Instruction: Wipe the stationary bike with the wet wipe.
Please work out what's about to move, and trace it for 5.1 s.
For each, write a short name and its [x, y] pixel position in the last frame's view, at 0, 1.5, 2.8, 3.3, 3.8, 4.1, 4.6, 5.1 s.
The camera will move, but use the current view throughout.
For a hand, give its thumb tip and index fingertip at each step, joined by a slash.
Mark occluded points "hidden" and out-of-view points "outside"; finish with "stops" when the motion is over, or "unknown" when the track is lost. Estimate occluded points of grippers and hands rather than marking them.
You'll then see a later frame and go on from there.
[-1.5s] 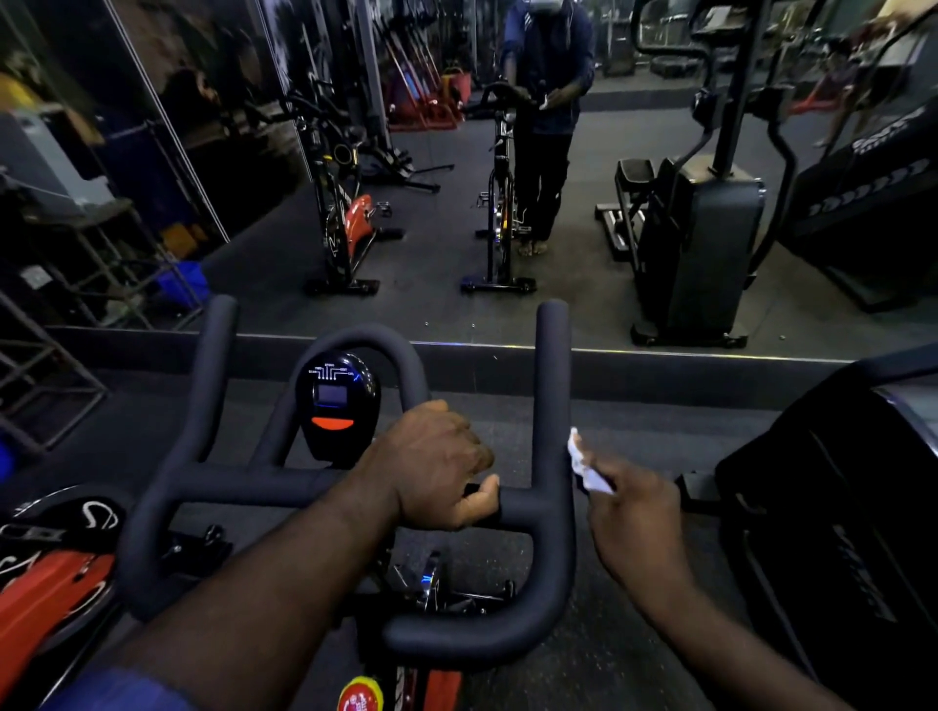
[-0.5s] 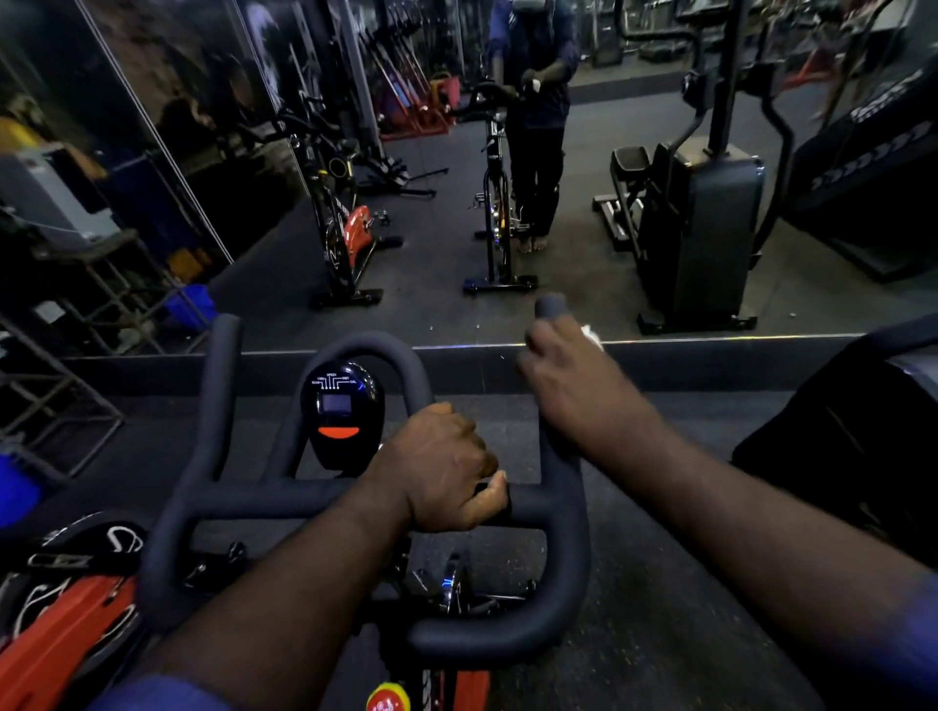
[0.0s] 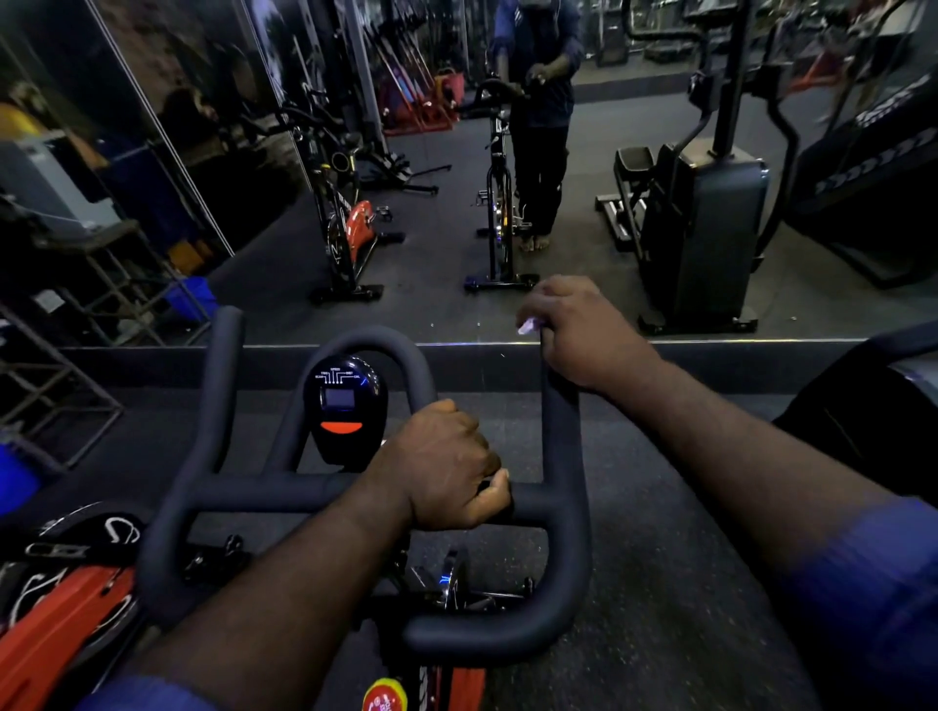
white wet wipe: [528, 325] [607, 316] [609, 419] [603, 449] [584, 443] [614, 558] [596, 581] outside
left hand: [501, 469]/[466, 473] [503, 469]/[466, 470] [505, 471]/[465, 470] [532, 494]/[465, 476] [531, 493]/[466, 473] [531, 492]/[466, 477] [472, 526]/[472, 519] outside
right hand: [537, 320]/[525, 323] [595, 316]/[580, 323] [620, 414]/[590, 396] [618, 460]/[604, 422] [585, 460]/[580, 419] [621, 560]/[598, 518] [592, 604]/[577, 563] outside

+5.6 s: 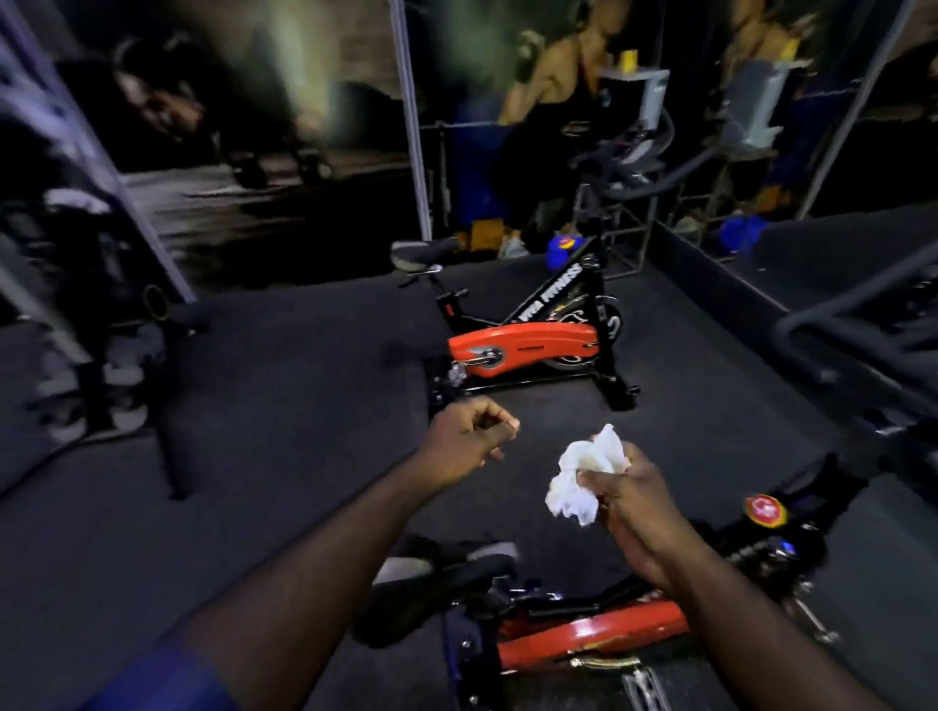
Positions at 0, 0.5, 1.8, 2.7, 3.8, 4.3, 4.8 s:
white wet wipe: [585, 474] [199, 442] [509, 275] [905, 240] [915, 225] [852, 255] [867, 288]
left hand: [506, 428]/[505, 428] [187, 437]/[179, 429] [491, 251]/[496, 252] [817, 231]/[813, 233] outside outside outside
right hand: [573, 481]/[570, 456] [210, 439]/[222, 428] [514, 266]/[522, 271] [898, 239]/[915, 240] [902, 224]/[919, 231] [871, 252]/[887, 252] [862, 294]/[879, 281]

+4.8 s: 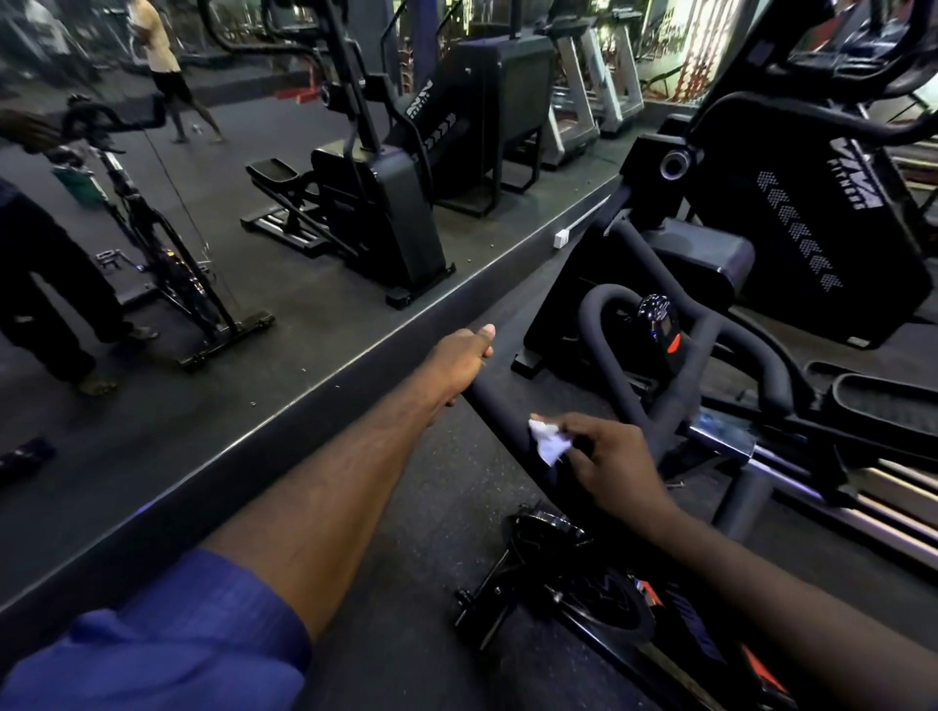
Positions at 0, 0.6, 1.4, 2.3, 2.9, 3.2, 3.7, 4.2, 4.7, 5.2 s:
white wet wipe: [548, 440] [544, 452] [554, 497] [565, 539] [628, 438] [634, 418] [669, 417] [687, 409] [569, 507] [620, 531]
left hand: [487, 323]/[489, 354] [489, 343]/[496, 369] [519, 340]/[502, 364] [526, 367]/[492, 351] [586, 424]/[549, 421] [594, 428]/[601, 389] [595, 425]/[569, 406] [590, 416]/[555, 417] [588, 419]/[561, 411] [589, 429]/[566, 416]
right hand: [560, 445]/[535, 427] [556, 447]/[538, 427] [586, 516]/[558, 499] [591, 541]/[571, 541] [654, 462]/[633, 448] [677, 447]/[655, 429] [682, 441]/[673, 422] [693, 425]/[694, 418] [586, 525]/[580, 487] [634, 564]/[612, 520]

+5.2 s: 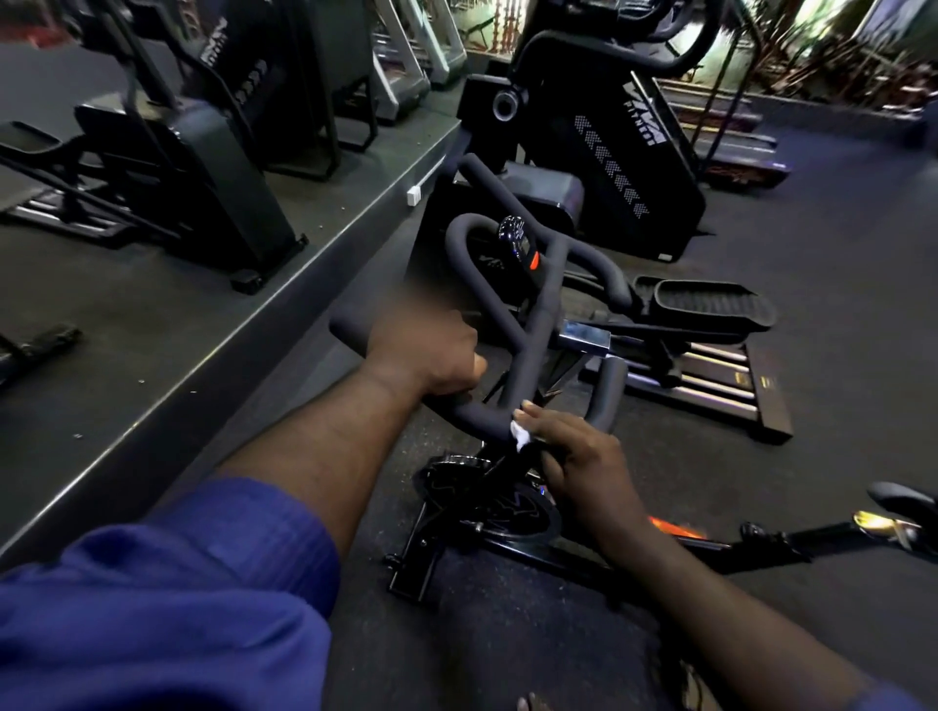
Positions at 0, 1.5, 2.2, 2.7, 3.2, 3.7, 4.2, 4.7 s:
white wet wipe: [520, 434] [605, 353] [609, 348] [621, 375] [623, 410] [568, 384] [499, 281] [462, 260]
left hand: [477, 349]/[454, 344] [541, 372]/[485, 384] [537, 372]/[481, 384] [537, 373]/[484, 384] [537, 375]/[490, 378] [538, 377]/[486, 388] [413, 297]/[378, 298] [420, 324]/[411, 322]
right hand: [536, 458]/[512, 425] [617, 355]/[594, 364] [625, 346]/[608, 360] [636, 406]/[622, 374] [633, 413]/[621, 402] [590, 403]/[568, 387] [529, 324]/[493, 289] [482, 298]/[458, 272]

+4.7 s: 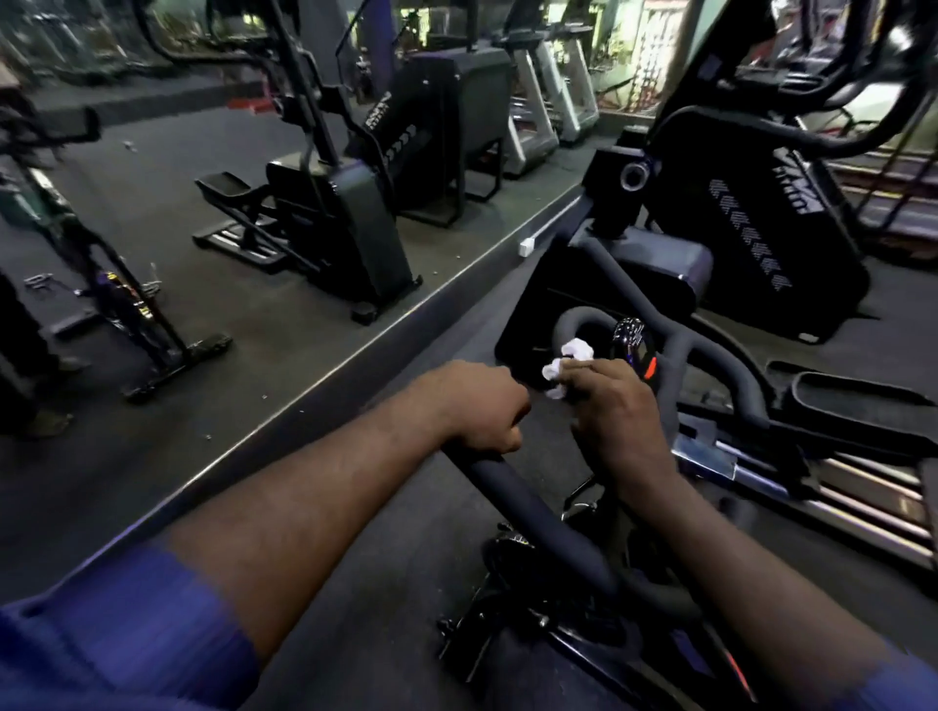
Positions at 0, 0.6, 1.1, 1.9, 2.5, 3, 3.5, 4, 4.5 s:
white wet wipe: [567, 362] [567, 314] [633, 435] [669, 393] [642, 320] [633, 312] [653, 342] [650, 343] [626, 324]
left hand: [512, 427]/[503, 421] [517, 435]/[510, 424] [560, 300]/[551, 330] [595, 292]/[559, 320] [602, 301]/[560, 321] [598, 307]/[560, 324] [607, 300]/[560, 320] [604, 302]/[569, 322] [591, 303]/[566, 325]
right hand: [584, 405]/[561, 375] [571, 353]/[562, 316] [649, 459]/[644, 449] [668, 439]/[663, 434] [649, 338]/[641, 328] [651, 330]/[640, 312] [656, 351]/[661, 337] [672, 366]/[661, 353] [638, 355]/[628, 332]

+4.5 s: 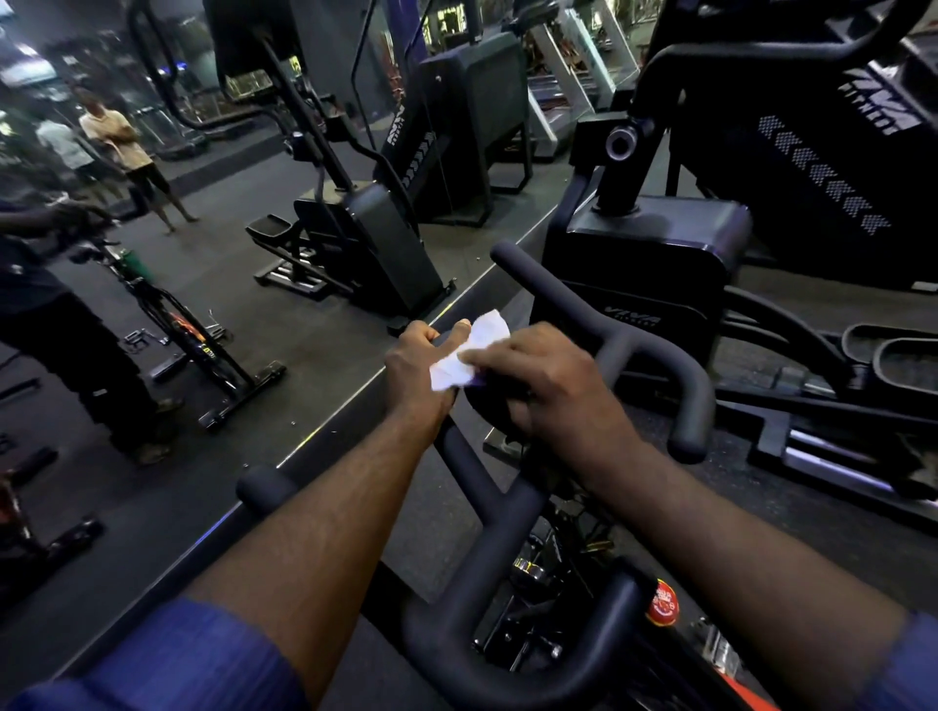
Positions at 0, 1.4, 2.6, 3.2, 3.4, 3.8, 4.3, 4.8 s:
white wet wipe: [467, 352] [498, 353] [470, 335] [457, 350] [469, 388] [488, 329] [503, 432] [533, 427]
left hand: [464, 323]/[443, 350] [452, 301]/[448, 349] [422, 302]/[441, 326] [412, 300]/[444, 334] [406, 301]/[442, 331] [411, 307]/[440, 327] [414, 305]/[442, 331] [432, 302]/[447, 344]
right hand: [488, 387]/[471, 362] [526, 370]/[530, 329] [488, 335]/[481, 339] [488, 353]/[462, 352] [490, 428]/[472, 419] [509, 339]/[501, 349] [506, 437]/[507, 433] [551, 430]/[532, 418]

